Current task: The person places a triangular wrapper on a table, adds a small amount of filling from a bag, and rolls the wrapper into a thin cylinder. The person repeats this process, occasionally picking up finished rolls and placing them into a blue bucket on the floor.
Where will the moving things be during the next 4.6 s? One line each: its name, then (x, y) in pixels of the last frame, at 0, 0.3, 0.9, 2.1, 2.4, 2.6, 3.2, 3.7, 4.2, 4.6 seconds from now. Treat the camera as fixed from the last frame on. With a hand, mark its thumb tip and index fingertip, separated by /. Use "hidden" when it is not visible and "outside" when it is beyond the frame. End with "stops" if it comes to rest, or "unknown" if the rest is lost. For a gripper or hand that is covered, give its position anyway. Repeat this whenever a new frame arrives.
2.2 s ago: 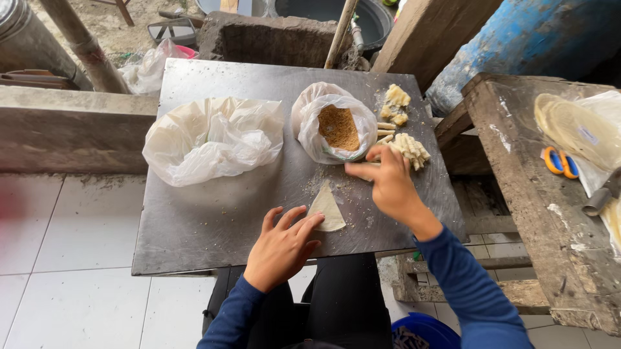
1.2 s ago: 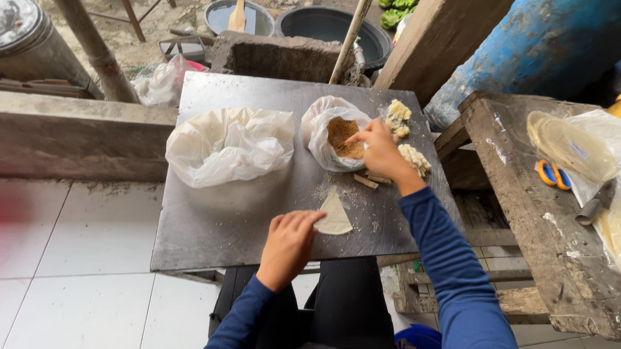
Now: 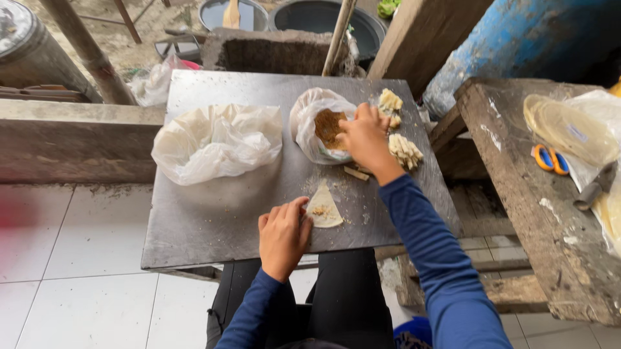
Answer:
triangular pastry wrapper: (323, 207) (323, 205) (323, 206) (326, 205) (329, 203) (330, 200) (330, 200) (329, 199) (326, 199) (322, 192)
pinch of brown filling: (318, 211) (318, 211) (318, 211) (318, 211) (331, 209) hidden hidden hidden hidden hidden
left hand: (309, 216)/(306, 199) (310, 216)/(305, 197) (310, 217)/(305, 198) (316, 209)/(314, 190) (323, 209)/(324, 192) (325, 217)/(329, 199) (324, 211)/(331, 193) (325, 209)/(330, 195) (322, 205)/(325, 191) (318, 198)/(318, 183)
right hand: (341, 138)/(341, 128) (338, 130)/(337, 129) (336, 140)/(339, 137) (337, 217)/(345, 212) (333, 216)/(339, 211) (332, 216)/(338, 206) (329, 217)/(330, 210) (333, 215)/(334, 207) (330, 213)/(332, 205) (325, 204)/(330, 200)

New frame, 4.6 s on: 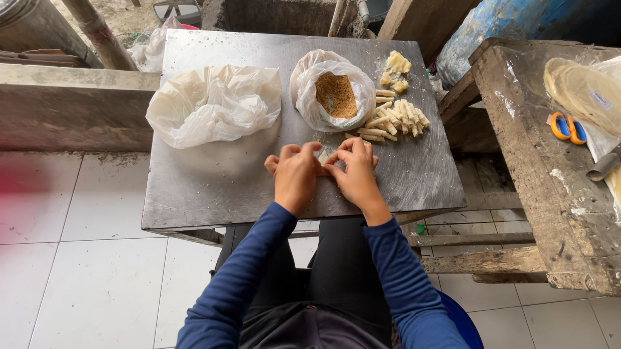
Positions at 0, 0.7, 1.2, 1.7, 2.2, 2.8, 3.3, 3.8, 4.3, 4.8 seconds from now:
triangular pastry wrapper: (323, 159) (326, 176) (322, 172) (316, 166) (394, 96) hidden hidden hidden hidden hidden
bunch of thin pastry rolls: (397, 119) (397, 119) (397, 119) (397, 119) (397, 119) (380, 102) (378, 102) (384, 97) (393, 107) (406, 115)
left hand: (319, 164)/(319, 150) (320, 179)/(323, 168) (318, 162)/(306, 138) (257, 171)/(235, 149) (296, 172)/(280, 148) (336, 124)/(346, 108) (371, 128)/(350, 102) (380, 107)/(358, 95) (363, 95)/(349, 88) (375, 94)/(360, 88)
right hand: (326, 172)/(331, 168) (328, 181)/(332, 176) (319, 163)/(331, 157) (318, 171)/(321, 161) (393, 97)/(399, 92) (381, 69)/(375, 67) (375, 75)/(375, 78) (381, 84)/(377, 87) (397, 77)/(387, 83) (421, 90)/(401, 95)

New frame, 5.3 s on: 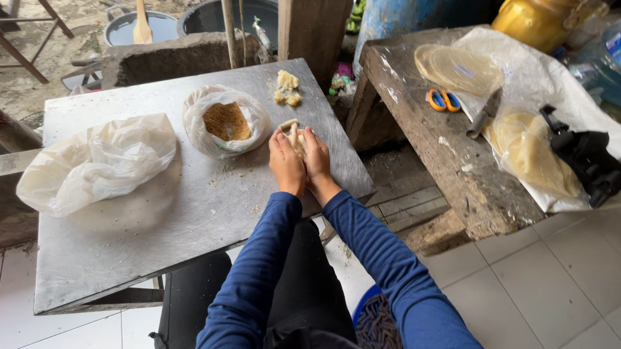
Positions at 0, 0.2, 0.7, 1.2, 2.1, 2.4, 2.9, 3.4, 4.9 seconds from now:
bunch of thin pastry rolls: (295, 141) (312, 151) (516, 269) hidden hidden hidden hidden hidden hidden
thin pastry roll: hidden hidden (359, 181) (359, 181) (330, 140) (327, 176) (320, 173) (286, 161) (294, 151)
thin pastry roll: hidden hidden (352, 185) (352, 185) (350, 187) (343, 177) (322, 177) (304, 177) (304, 177)
thin pastry roll: hidden hidden (346, 193) (346, 193) (349, 191) (341, 181) (326, 191) (323, 179) (323, 179)
left hand: (282, 138)/(283, 131) (298, 141)/(293, 129) (496, 263)/(493, 238) (476, 275)/(478, 257) (326, 142)/(325, 131) (325, 175)/(318, 166) (317, 173)/(313, 161) (283, 158)/(281, 157) (295, 162)/(294, 161)
right hand: (310, 131)/(294, 133) (312, 138)/(302, 135) (517, 267)/(505, 250) (502, 298)/(498, 285) (343, 196)/(341, 177) (337, 184)/(334, 167) (321, 176)/(321, 165) (327, 127)/(313, 118) (316, 158)/(304, 155)

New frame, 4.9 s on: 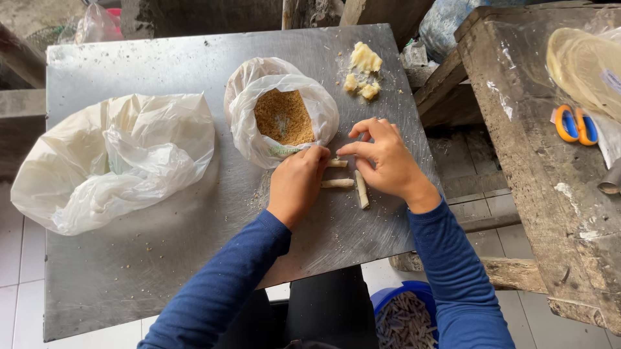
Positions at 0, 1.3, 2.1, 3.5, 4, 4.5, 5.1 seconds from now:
left hand: (326, 159)/(325, 157) (327, 162)/(325, 153) (327, 166)/(324, 150) (325, 163)/(326, 146) stops
right hand: (359, 159)/(342, 153) (361, 163)/(338, 159) (369, 152)/(340, 147) (337, 162)/(337, 156) (352, 166)/(333, 160) (355, 172)/(332, 165) (362, 178)/(355, 149)

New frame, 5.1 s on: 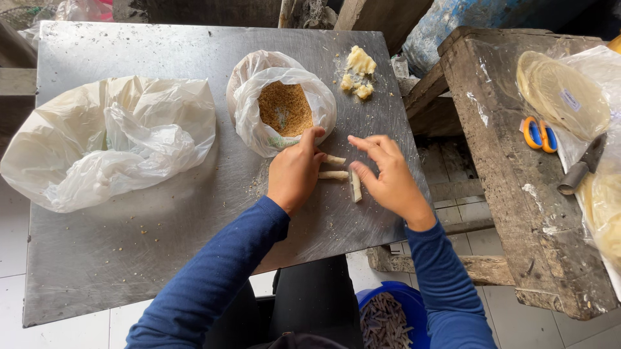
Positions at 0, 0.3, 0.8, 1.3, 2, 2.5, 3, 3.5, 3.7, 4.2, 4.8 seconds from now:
thin pastry roll: (332, 159) (336, 170) (339, 175) (339, 174) (337, 172) (338, 172) (329, 168) (341, 172) (343, 171) (332, 168) (335, 163)
left hand: (323, 156)/(321, 133) (331, 167)/(327, 145) (330, 185)/(332, 151) (336, 172)/(330, 149) (330, 170)/(331, 143) (332, 167)/(322, 137) (330, 171)/(321, 134) (328, 173)/(322, 133) (329, 174)/(323, 134) (323, 171)/(322, 133) (330, 164)/(319, 127)
right hand: (355, 169)/(350, 141) (360, 181)/(363, 154) (358, 179)/(346, 167) (370, 181)/(348, 168) (366, 183)/(341, 164) (363, 191)/(342, 168) (351, 184)/(335, 161) (342, 184)/(341, 156) (335, 180)/(340, 165) (331, 177)/(336, 164) (348, 166)/(350, 160)

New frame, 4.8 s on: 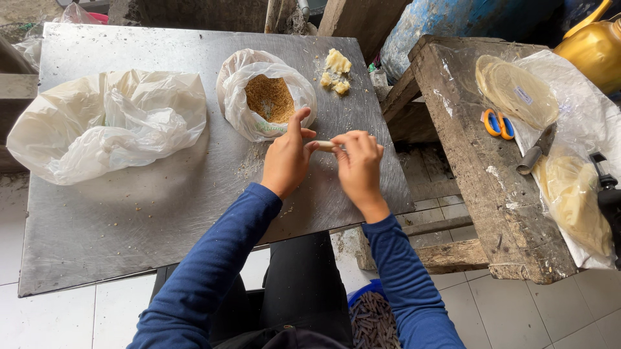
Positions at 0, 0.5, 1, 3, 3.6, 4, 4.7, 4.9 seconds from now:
thin pastry roll: (322, 144) (330, 152) (389, 204) hidden hidden hidden hidden hidden
thin pastry roll: hidden (332, 160) (384, 214) hidden hidden hidden hidden hidden
thin pastry roll: (337, 160) (339, 162) (385, 219) hidden hidden hidden hidden hidden
left hand: (318, 146)/(307, 111) (321, 157)/(309, 120) (383, 207)/(383, 181) (341, 317)/(351, 281) unknown
right hand: (334, 146)/(335, 141) (331, 163)/(334, 148) (382, 211)/(386, 198) (511, 313)/(497, 285) (384, 197)/(361, 198) (390, 241)/(400, 233) (115, 324)/(105, 318) (170, 112)/(177, 79)

